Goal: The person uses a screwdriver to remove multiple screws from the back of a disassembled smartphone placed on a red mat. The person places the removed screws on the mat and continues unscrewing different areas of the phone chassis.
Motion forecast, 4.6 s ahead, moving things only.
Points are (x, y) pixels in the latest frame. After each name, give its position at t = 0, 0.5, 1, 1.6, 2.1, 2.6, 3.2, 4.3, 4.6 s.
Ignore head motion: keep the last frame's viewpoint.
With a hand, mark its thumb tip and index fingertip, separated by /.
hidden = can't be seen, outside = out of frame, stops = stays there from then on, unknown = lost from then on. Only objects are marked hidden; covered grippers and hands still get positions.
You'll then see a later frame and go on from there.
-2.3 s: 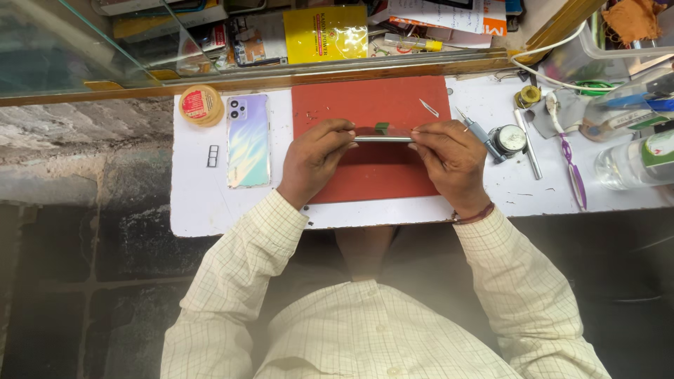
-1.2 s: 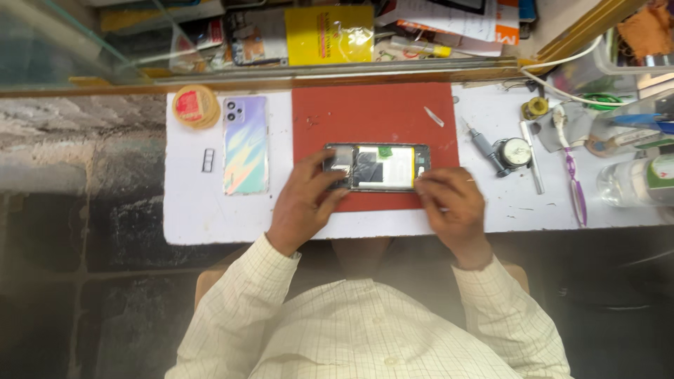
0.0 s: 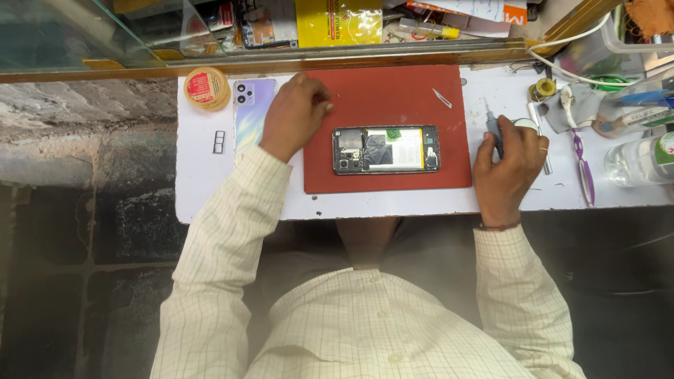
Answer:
grey precision screwdriver: (494, 128) (511, 127) (506, 147) (469, 163) (468, 163) (469, 162) (487, 154) (496, 137) (566, 156)
left hand: (330, 106)/(324, 99) (338, 91)/(331, 92) (357, 131)/(344, 120) (416, 165)/(409, 150) (415, 167)/(411, 153) (416, 167)/(414, 152) (417, 167)/(413, 145) (407, 164)/(401, 155) (411, 170)/(403, 169)
right hand: (490, 137)/(498, 121) (501, 133)/(516, 121) (497, 151)/(508, 140) (457, 169)/(482, 148) (457, 169)/(478, 148) (459, 166)/(477, 147) (476, 158)/(492, 140) (496, 140)/(511, 134) (588, 157)/(575, 158)

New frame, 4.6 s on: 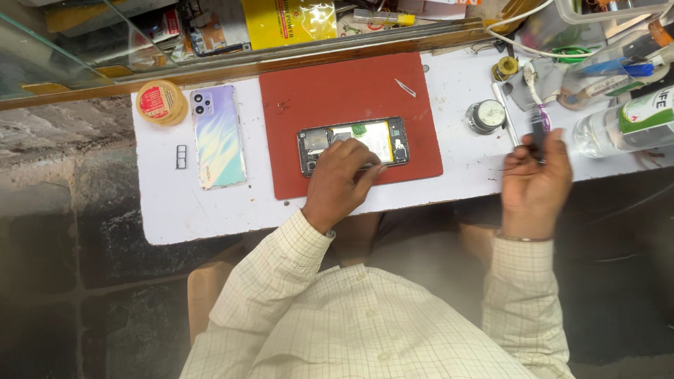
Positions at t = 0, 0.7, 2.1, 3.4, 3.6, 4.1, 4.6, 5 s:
grey precision screwdriver: (538, 134) (441, 85) (409, 157) (438, 150) (439, 152) (441, 149) (442, 143) (457, 113)
tiny screw: hidden hidden hidden hidden hidden (389, 151) (393, 146) (416, 120)
left hand: (382, 166)/(374, 166) (380, 165)/(373, 165) (369, 128)/(390, 128) (382, 142)/(391, 140) (380, 144)/(384, 141) (383, 157)/(382, 151) (384, 157)/(382, 141) (330, 172)/(317, 133)
right hand: (561, 132)/(548, 134) (438, 88)/(445, 80) (405, 159)/(405, 143) (429, 157)/(447, 140) (430, 159)/(449, 139) (432, 151)/(451, 125) (438, 146)/(456, 126) (448, 118)/(460, 89)

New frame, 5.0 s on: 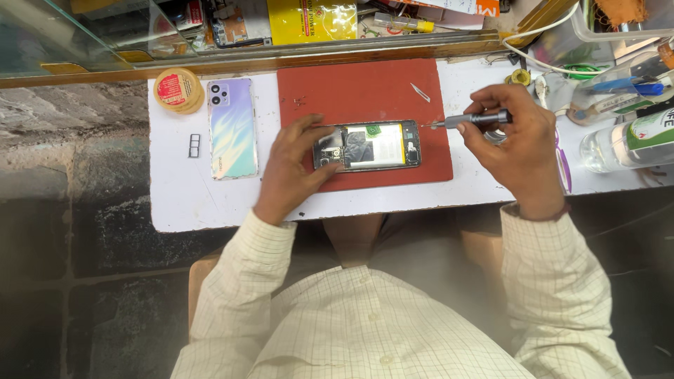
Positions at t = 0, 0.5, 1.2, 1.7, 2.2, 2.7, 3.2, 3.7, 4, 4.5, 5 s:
grey precision screwdriver: (471, 120) (448, 109) (430, 107) (432, 106) (433, 103) (433, 104) (433, 103) (434, 107) (431, 109) (446, 113) (451, 114)
tiny screw: (431, 124) (419, 124) (412, 122) (411, 122) hidden hidden hidden hidden hidden hidden hidden
left hand: (341, 170)/(332, 131) (332, 182)/(323, 126) (332, 182)/(323, 126) (332, 181)/(323, 126) (333, 182)/(324, 129) (334, 181)/(324, 129) (334, 182)/(325, 128) (336, 181)/(326, 130) (310, 140)/(308, 118) (301, 97)/(291, 98) (294, 87)/(285, 90)
right hand: (461, 124)/(476, 96) (439, 116)/(445, 89) (423, 117)/(423, 90) (426, 107)/(430, 69) (421, 109)/(443, 79) (426, 110)/(445, 80) (425, 109)/(442, 79) (424, 113)/(446, 80) (420, 115)/(440, 83) (433, 121)/(473, 94) (437, 120)/(483, 93)

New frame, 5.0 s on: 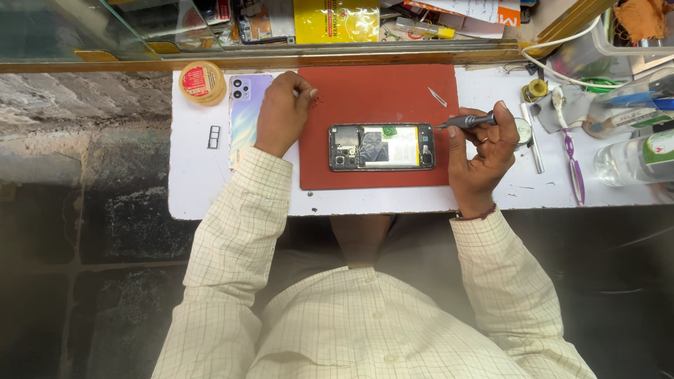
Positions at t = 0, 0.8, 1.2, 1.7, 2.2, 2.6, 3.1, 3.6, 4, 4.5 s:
grey precision screwdriver: (467, 122) (421, 142) (416, 142) (411, 144) (378, 152) (377, 152) (385, 149) (385, 153) (382, 152) (375, 156)
tiny screw: hidden (371, 160) (371, 158) (370, 159) (361, 169) stops
left hand: (314, 88)/(304, 91) (365, 161)/(352, 142) (370, 162)/(358, 142) (371, 165)/(361, 146) (331, 141)/(326, 135) (350, 164)/(347, 151) (358, 170)/(356, 162) (356, 169)/(356, 162) (335, 157)/(339, 148) (332, 157)/(336, 148)
right hand: (452, 128)/(500, 104) (409, 152)/(465, 119) (403, 152)/(458, 115) (399, 156)/(451, 119) (373, 164)/(391, 128) (373, 162)/(392, 125) (377, 163)/(406, 124) (376, 167)/(404, 134) (376, 164)/(398, 130) (371, 166)/(387, 133)

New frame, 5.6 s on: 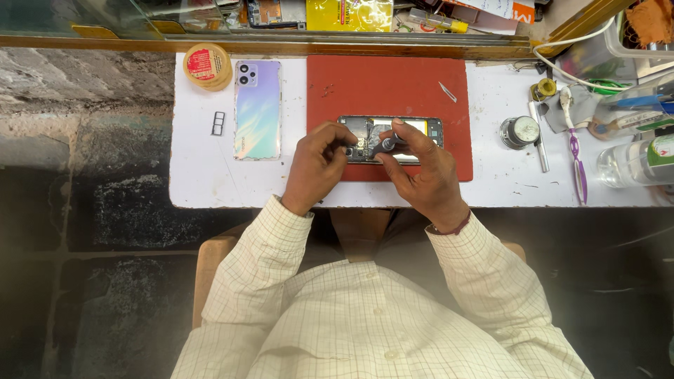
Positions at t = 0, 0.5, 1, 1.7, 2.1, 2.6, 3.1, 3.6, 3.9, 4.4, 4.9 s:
left hand: (341, 150)/(351, 141) (351, 161)/(360, 157) (347, 158)/(358, 155) (347, 159)/(357, 155) (345, 158)/(356, 153) (345, 156)/(357, 151) (368, 163)/(364, 151) (367, 159)/(364, 152) (366, 156)/(363, 150) (348, 144)/(359, 131) (322, 96)/(320, 89)
right hand: (377, 158)/(395, 122) (378, 157)/(395, 121) (378, 156)/(396, 121) (378, 156)/(395, 119) (373, 155)/(388, 121) (373, 147)/(378, 118) (377, 148)/(378, 113) (378, 149)/(379, 115) (377, 146)/(382, 108) (373, 145)/(377, 110) (371, 151)/(378, 117)

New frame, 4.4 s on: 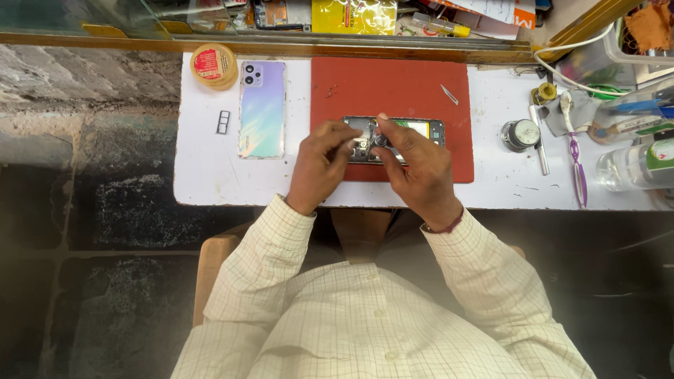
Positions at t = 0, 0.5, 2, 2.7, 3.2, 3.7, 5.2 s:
grey precision screwdriver: (379, 141) (377, 145) (382, 143) (432, 122) (432, 125) (434, 121) (392, 103)
left hand: (350, 145)/(360, 133) (325, 98)/(322, 92) (353, 89)/(345, 81) (372, 114)/(368, 107) (376, 115)/(372, 106) (378, 120)/(373, 107) (356, 172)/(348, 115)
right hand: (374, 147)/(379, 111) (373, 153)/(380, 118) (378, 154)/(386, 119) (423, 133)/(482, 111) (421, 136)/(478, 116) (426, 133)/(478, 108) (388, 113)/(405, 74)

